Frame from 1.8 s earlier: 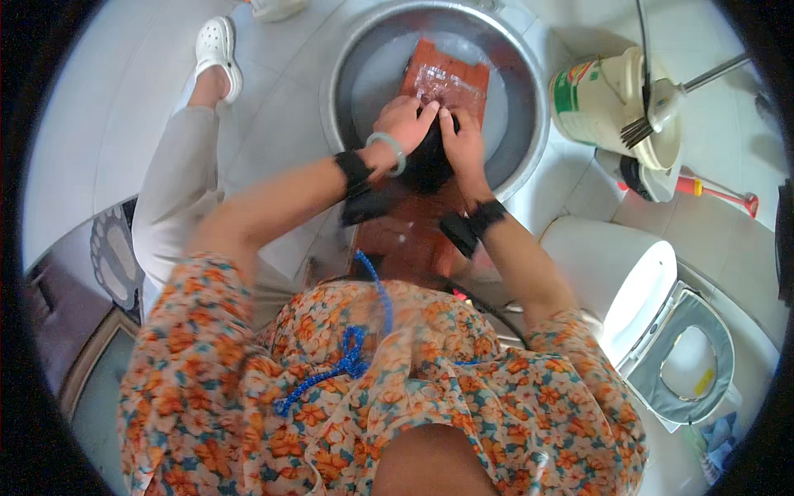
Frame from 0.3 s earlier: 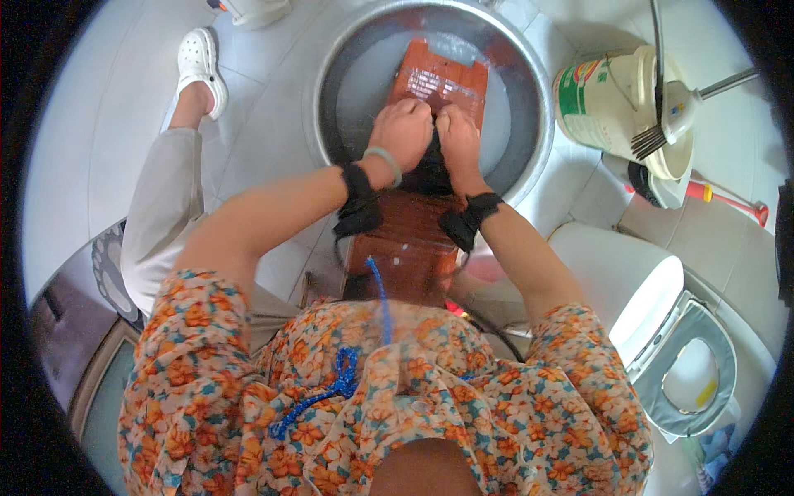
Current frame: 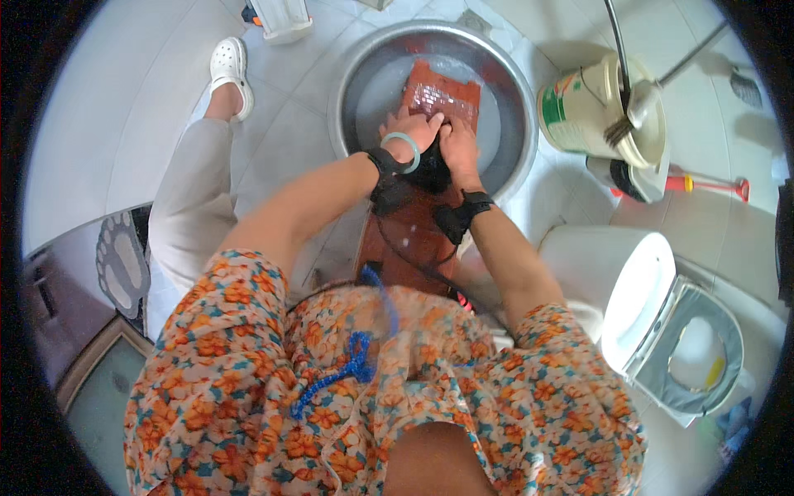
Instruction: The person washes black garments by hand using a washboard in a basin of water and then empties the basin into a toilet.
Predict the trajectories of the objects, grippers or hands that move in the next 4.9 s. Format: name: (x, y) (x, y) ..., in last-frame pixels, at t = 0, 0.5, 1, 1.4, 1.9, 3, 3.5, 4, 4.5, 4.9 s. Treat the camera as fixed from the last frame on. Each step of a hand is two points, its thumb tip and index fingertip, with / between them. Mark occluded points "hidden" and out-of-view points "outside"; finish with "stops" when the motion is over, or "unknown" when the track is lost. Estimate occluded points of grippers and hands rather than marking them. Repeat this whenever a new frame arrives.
black garment: (429, 161) (415, 190) (425, 196) (440, 170) (455, 149) (545, 56) (536, 47) (598, 138) (581, 97) (545, 64)
left hand: (437, 118)/(425, 112) (415, 188)/(414, 182) (421, 188)/(421, 178) (438, 152)/(439, 148) (449, 146)/(436, 113) outside/(402, 2) outside (497, 133)/(479, 111) (589, 4)/outside outside
right hand: (448, 119)/(451, 108) (426, 188)/(426, 185) (434, 174)/(434, 174) (450, 137)/(444, 142) (471, 150)/(494, 127) (698, 98)/(700, 94) (702, 108)/(706, 109) (685, 122)/(690, 102) (648, 108)/(653, 81) (611, 118)/(604, 107)

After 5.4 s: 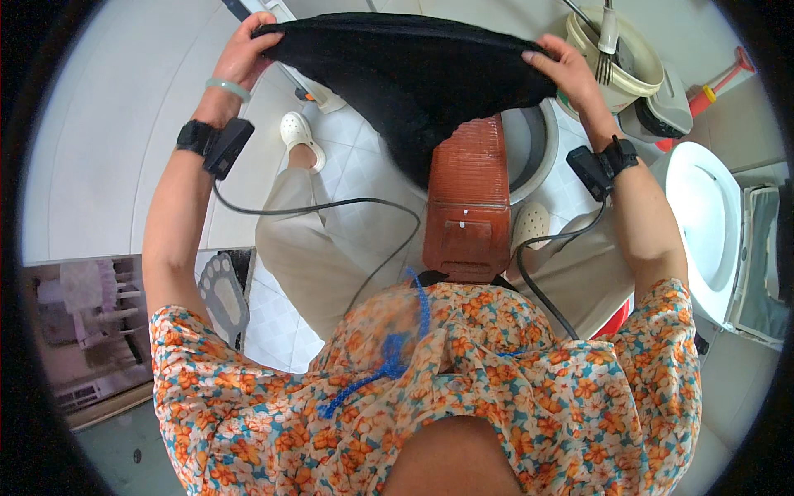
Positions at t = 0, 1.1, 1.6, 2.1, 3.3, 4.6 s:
black garment: (403, 77) (427, 108) (416, 134) (415, 169) (385, 99) (421, 146)
left hand: (282, 32)/(282, 21) (409, 61)/(415, 51) (394, 107)/(396, 83) (421, 174)/(420, 159) (342, 3)/outside (436, 140)/(438, 133)
right hand: (529, 59)/(529, 58) (425, 46)/(410, 27) (515, 24)/(508, 22) (501, 34)/(494, 37) (536, 38)/(530, 37) (543, 34)/(536, 34)

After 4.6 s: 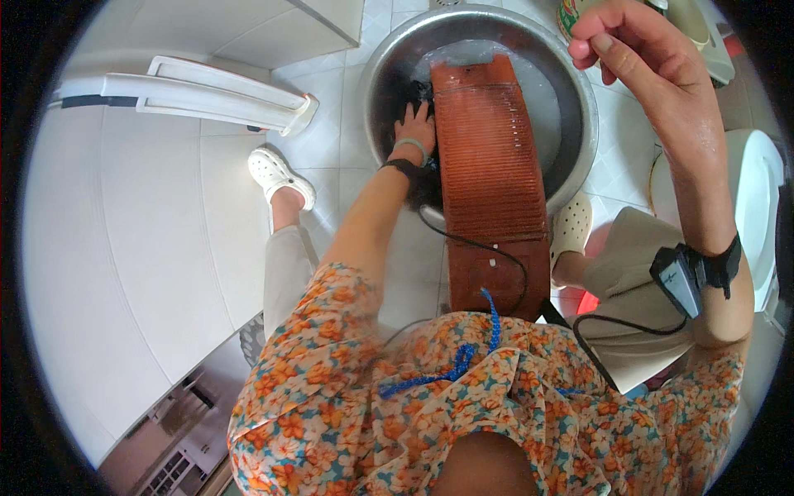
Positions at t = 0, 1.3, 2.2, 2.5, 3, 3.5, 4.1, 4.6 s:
black garment: (419, 136) (413, 153) (500, 76) (489, 77) (478, 124) (484, 127) (481, 138) (486, 149)
left hand: (434, 125)/(432, 113) (378, 54)/(384, 36) (294, 134)/(270, 42) (409, 87)/(388, 69) (455, 133)/(446, 112) (509, 173)/(502, 142) (472, 114)/(451, 96) (489, 162)/(484, 149)
right hand: (595, 32)/(587, 39) (508, 88)/(504, 73) (503, 37)/(493, 19) (511, 2)/outside (508, 172)/(475, 159) (472, 89)/(472, 65) (487, 130)/(483, 109) (498, 159)/(502, 152)

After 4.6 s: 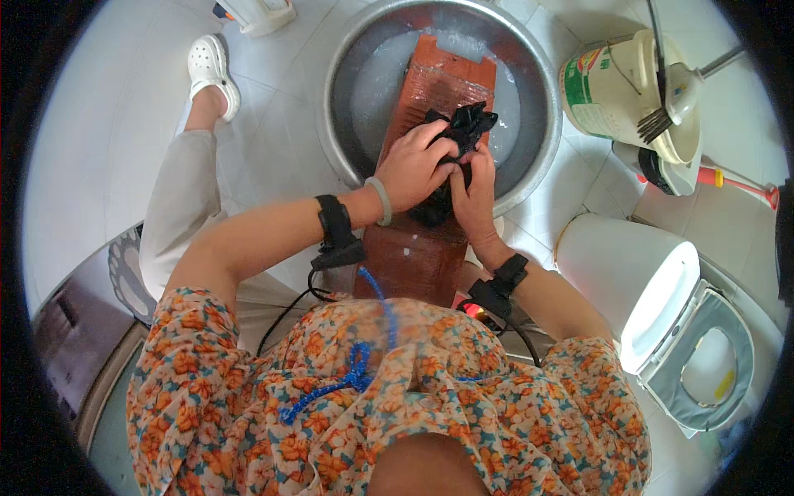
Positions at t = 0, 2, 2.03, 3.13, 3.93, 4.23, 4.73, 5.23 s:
black garment: (452, 151) (456, 130) (453, 133) (457, 139) (457, 143) (451, 159) (435, 188) (449, 159)
left hand: (451, 166)/(452, 152) (452, 92)/(447, 90) (452, 96)/(446, 92) (450, 94)/(444, 91) (458, 94)/(445, 105) (455, 119)/(443, 125) (443, 138)/(435, 133) (446, 118)/(435, 118)
right hand: (457, 165)/(464, 160) (466, 84)/(468, 86) (467, 89)/(469, 92) (467, 88)/(468, 91) (475, 99)/(474, 98) (476, 125)/(469, 124) (426, 198)/(454, 155) (457, 154)/(471, 125)

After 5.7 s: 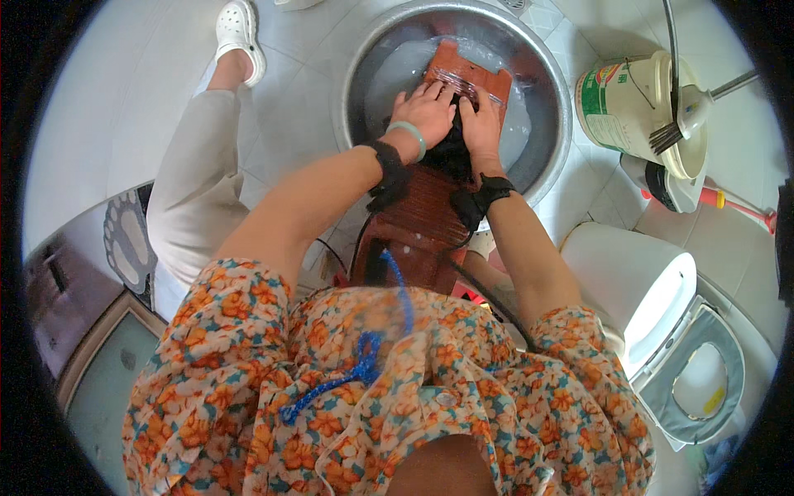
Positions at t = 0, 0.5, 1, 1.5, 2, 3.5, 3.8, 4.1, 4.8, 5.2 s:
black garment: (449, 143) (451, 142) (450, 169) (443, 186) (440, 187) (462, 120) (436, 178) (430, 175) (450, 176) (472, 129)
left hand: (452, 104)/(448, 95) (449, 110)/(442, 102) (448, 144)/(446, 133) (442, 165)/(438, 153) (445, 171)/(436, 158) (467, 75)/(455, 62) (454, 145)/(444, 132) (441, 161)/(438, 151) (462, 144)/(459, 139) (496, 88)/(483, 74)
right hand: (468, 97)/(470, 94) (461, 100)/(464, 106) (461, 135)/(460, 131) (456, 148)/(457, 147) (457, 164)/(455, 162) (488, 86)/(489, 90) (462, 146)/(460, 141) (457, 161)/(454, 161) (478, 147)/(470, 149) (504, 107)/(496, 107)

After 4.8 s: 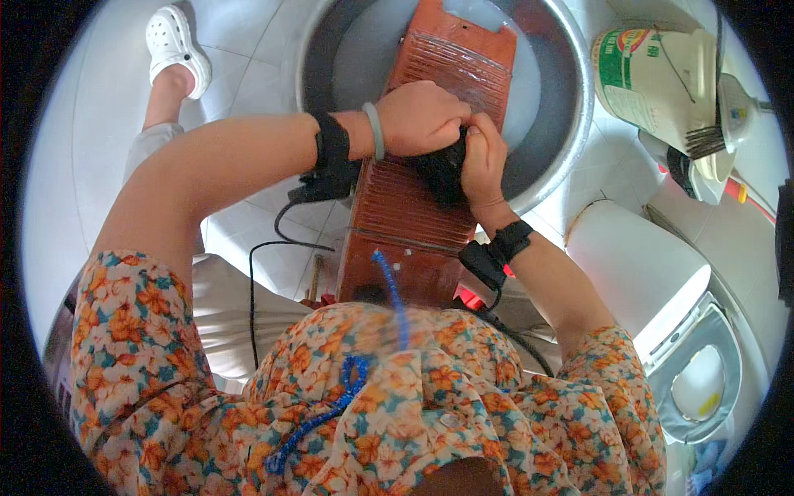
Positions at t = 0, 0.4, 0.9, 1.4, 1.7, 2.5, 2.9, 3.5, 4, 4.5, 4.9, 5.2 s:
black garment: (442, 161) (469, 105) (469, 102) (493, 99) (571, 77) (659, 103) (659, 97) (629, 9) (596, 104) (551, 54) (574, 58) (653, 116)
left hand: (454, 126)/(452, 118) (495, 58)/(481, 41) (441, 89)/(443, 36) (430, 53)/(427, 21) (478, 38)/(476, 1) (588, 76)/(566, 30) outside unknown
right hand: (474, 128)/(464, 129) (505, 80)/(497, 79) (483, 126)/(506, 92) (565, 102)/(569, 95) (705, 90)/(693, 80) unknown

